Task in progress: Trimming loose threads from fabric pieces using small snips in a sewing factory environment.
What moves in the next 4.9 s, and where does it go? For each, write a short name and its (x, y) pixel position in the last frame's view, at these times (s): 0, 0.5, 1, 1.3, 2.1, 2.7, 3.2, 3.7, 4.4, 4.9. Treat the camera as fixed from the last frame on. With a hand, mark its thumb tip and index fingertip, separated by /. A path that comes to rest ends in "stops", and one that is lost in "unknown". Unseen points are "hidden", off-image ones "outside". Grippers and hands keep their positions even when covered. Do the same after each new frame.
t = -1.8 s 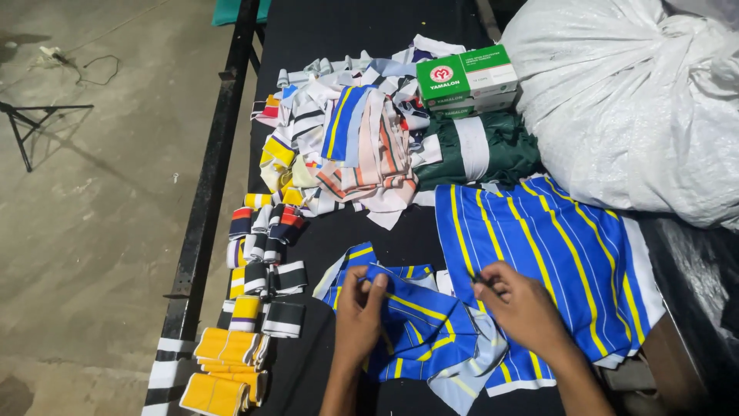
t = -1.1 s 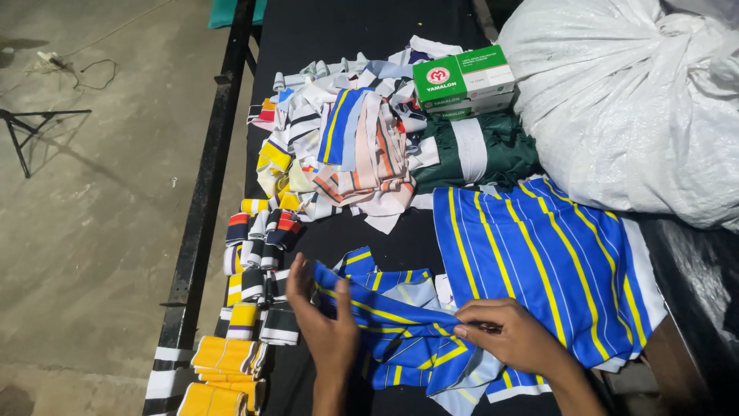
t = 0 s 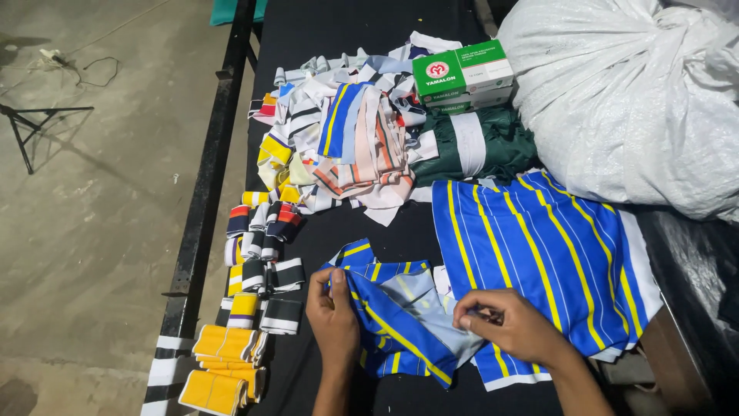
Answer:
small blue fabric piece with yellow stripes: (396, 321) (382, 313) (391, 310) (381, 308) (382, 310) (381, 303) stops
small red-handled thread snips: (487, 314) (456, 334) (488, 311) (496, 321) (491, 311) (498, 299) (487, 294) (487, 294) (476, 294) (475, 289)
left hand: (336, 273)/(345, 279) (309, 277)/(322, 281) (405, 292)/(392, 268) (457, 331)/(454, 319) (448, 316)/(446, 304) (440, 308)/(448, 299) (435, 305)/(446, 296) (435, 304)/(449, 298) (440, 306)/(441, 300) (438, 304)/(440, 289)
right hand: (459, 319)/(455, 327) (432, 347)/(426, 335) (458, 317)/(448, 303) (462, 332)/(453, 328) (458, 319)/(446, 300) (471, 303)/(464, 283) (547, 347)/(565, 292) outside/(444, 392) (476, 316)/(472, 271) (459, 297)/(444, 282)

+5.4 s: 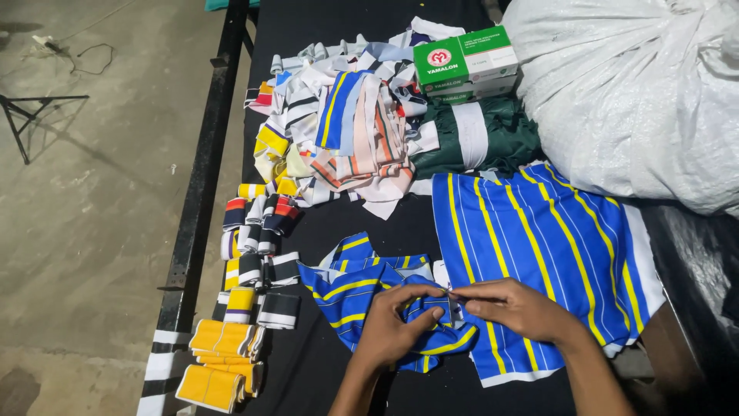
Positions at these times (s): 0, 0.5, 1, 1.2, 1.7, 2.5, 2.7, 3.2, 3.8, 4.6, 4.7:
left hand: (442, 311)/(443, 293) (440, 312)/(445, 298) (448, 317)/(447, 299) (448, 316)/(447, 298) (449, 315)/(448, 298) (444, 309)/(450, 304) (437, 309)/(444, 303) (445, 314)/(448, 297) (449, 320)/(455, 308) (451, 321)/(454, 301) (450, 320)/(455, 301)
right hand: (468, 309)/(449, 293) (469, 315)/(453, 304) (467, 315)/(452, 308) (465, 314)/(451, 309) (465, 313)/(450, 308) (466, 313)/(450, 309) (470, 314)/(453, 304) (468, 316)/(451, 306) (464, 315)/(452, 321) (463, 315)/(454, 322) (463, 314)/(457, 326)

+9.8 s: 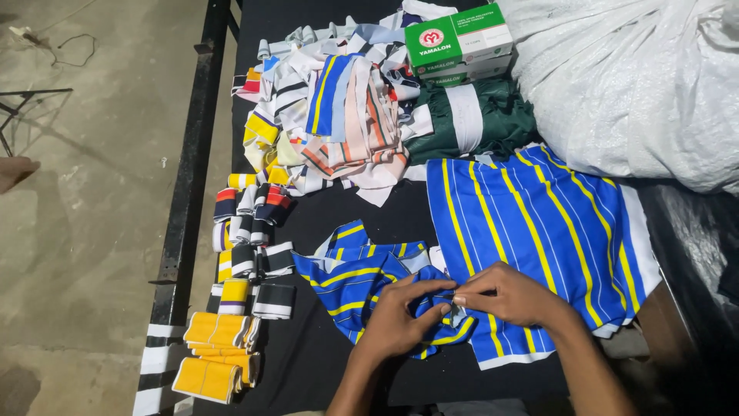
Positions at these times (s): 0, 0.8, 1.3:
left hand: (449, 306)/(455, 283) (439, 299)/(439, 293) (445, 303)/(446, 287)
right hand: (455, 301)/(453, 314) (455, 300)/(445, 305) (457, 300)/(443, 300)

